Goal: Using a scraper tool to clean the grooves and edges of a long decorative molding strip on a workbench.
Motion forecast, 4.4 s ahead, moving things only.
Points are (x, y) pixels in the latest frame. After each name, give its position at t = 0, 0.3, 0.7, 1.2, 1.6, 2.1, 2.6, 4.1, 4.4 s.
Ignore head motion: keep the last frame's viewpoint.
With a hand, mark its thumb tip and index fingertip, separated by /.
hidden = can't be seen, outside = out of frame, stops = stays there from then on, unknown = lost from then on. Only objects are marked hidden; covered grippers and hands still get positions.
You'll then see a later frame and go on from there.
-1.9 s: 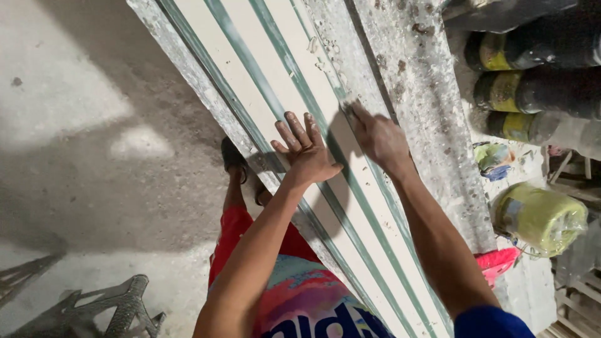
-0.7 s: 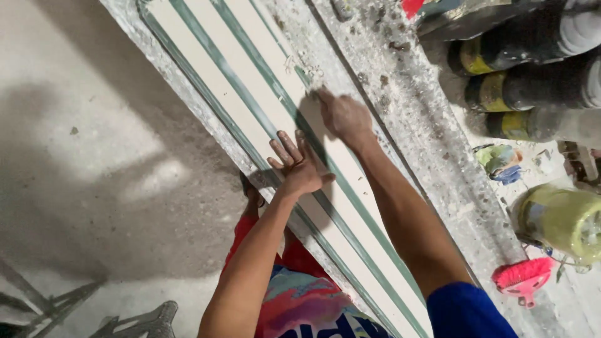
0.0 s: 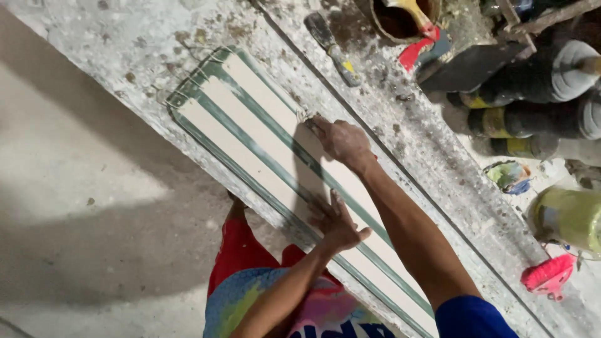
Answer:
small plaster-crusted metal scraper with red handle: (314, 126) (343, 151) (304, 105) (304, 108) (333, 135) (277, 76) (256, 54) (301, 101) (259, 54)
left hand: (374, 222)/(336, 185) (302, 161)/(291, 152) (233, 66)/(203, 53) (238, 66)/(211, 52) (236, 64)/(209, 50) (236, 68)/(209, 53) (237, 69)/(208, 51) (231, 63)/(213, 44) (229, 64)/(212, 47)
right hand: (322, 132)/(316, 119) (344, 159)/(342, 145) (306, 117)/(307, 106) (304, 112)/(302, 104) (331, 140)/(330, 127) (281, 82)/(282, 75) (260, 57)/(265, 57) (301, 112)/(301, 101) (265, 66)/(265, 56)

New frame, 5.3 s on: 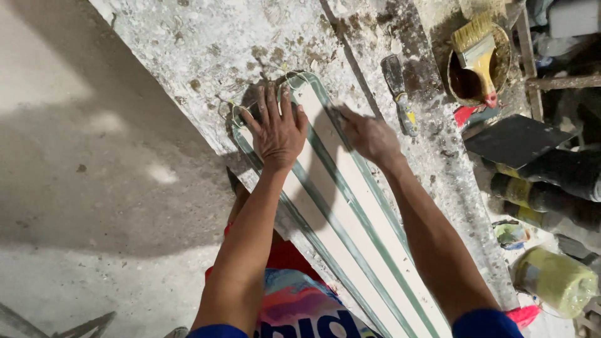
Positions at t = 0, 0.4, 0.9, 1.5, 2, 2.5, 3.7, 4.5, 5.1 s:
small plaster-crusted metal scraper with red handle: (338, 114) (368, 158) (392, 187) (327, 74) (421, 234) (432, 265) (363, 140) (357, 131) (346, 87)
right hand: (343, 125)/(340, 112) (372, 169)/(367, 156) (397, 197)/(386, 186) (334, 83)/(334, 97) (432, 245)/(426, 229) (435, 280)/(428, 262) (375, 157)/(356, 138) (365, 150)/(350, 132) (350, 98)/(342, 91)

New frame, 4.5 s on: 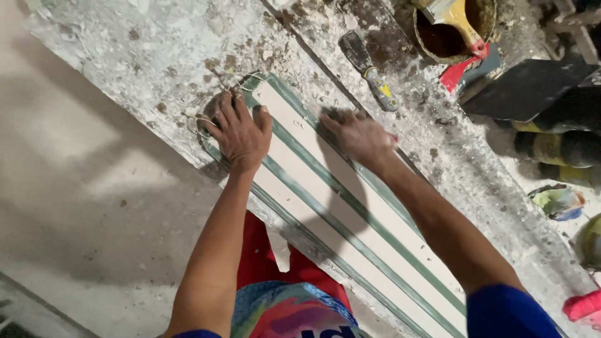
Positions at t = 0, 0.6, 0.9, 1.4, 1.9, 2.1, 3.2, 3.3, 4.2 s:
small plaster-crusted metal scraper with red handle: (329, 119) (298, 76) (251, 21) outside outside outside (144, 124) (202, 159) (320, 268)
left hand: (263, 107)/(239, 96) (255, 113)/(236, 97) (228, 130)/(225, 110) (122, 93)/(133, 85) (16, 46)/(29, 41) (36, 69)/(44, 67) (66, 123)/(71, 117) (77, 123)/(84, 126) (243, 183)/(226, 150)
right hand: (342, 137)/(322, 121) (303, 86)/(296, 81) (248, 31)/(249, 28) (112, 15)/(105, 9) outside outside (138, 145)/(157, 157) (199, 187)/(213, 179) (311, 287)/(327, 271)

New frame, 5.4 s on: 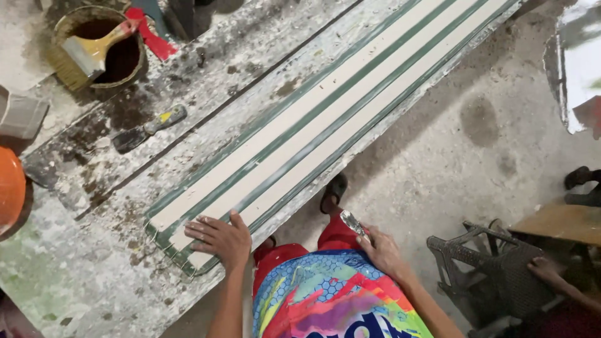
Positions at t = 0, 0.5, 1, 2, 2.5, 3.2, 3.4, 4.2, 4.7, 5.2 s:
small plaster-crusted metal scraper with red handle: (355, 225) (459, 176) (522, 140) outside outside outside outside outside outside outside
left hand: (231, 209)/(196, 217) (390, 100)/(378, 79) (431, 45)/(412, 29) outside outside outside outside outside outside outside
right hand: (358, 239)/(361, 234) (463, 187)/(463, 179) (524, 148)/(524, 145) outside outside outside outside outside outside outside

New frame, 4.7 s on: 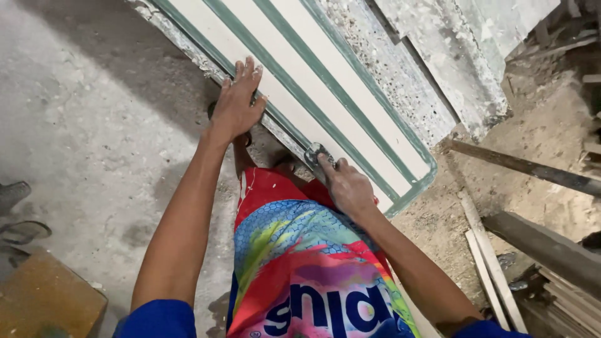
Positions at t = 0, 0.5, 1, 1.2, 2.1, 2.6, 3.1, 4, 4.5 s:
small plaster-crusted metal scraper with red handle: (320, 157) (314, 151) (310, 153) (282, 118) (337, 134) (245, 40) (213, 11) outside outside
left hand: (263, 101)/(260, 68) (259, 96)/(260, 64) (257, 91)/(258, 63) (253, 87)/(252, 60) (226, 39)/outside (211, 45)/outside (198, 37)/outside outside outside
right hand: (332, 174)/(325, 156) (317, 167)/(314, 148) (315, 167)/(307, 147) (291, 139)/(281, 119) (338, 150)/(338, 129) (250, 52)/(243, 39) (218, 29)/(218, 13) outside outside

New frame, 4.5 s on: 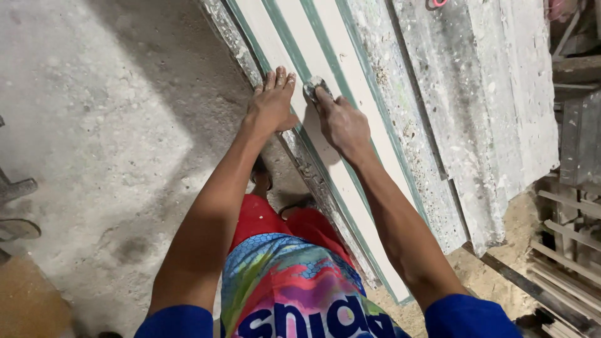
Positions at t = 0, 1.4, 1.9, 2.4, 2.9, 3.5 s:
small plaster-crusted metal scraper with red handle: (316, 91) (371, 157) (367, 134) (353, 101) (352, 89) (335, 60)
left hand: (295, 119)/(291, 75) (292, 121)/(290, 79) (292, 121)/(291, 77) (289, 122)/(288, 81) (312, 92)/(317, 79) (322, 106)/(329, 83)
right hand: (323, 110)/(320, 96) (368, 173)/(370, 156) (368, 151)/(365, 136) (354, 122)/(351, 106) (355, 102)/(349, 88) (339, 84)/(335, 67)

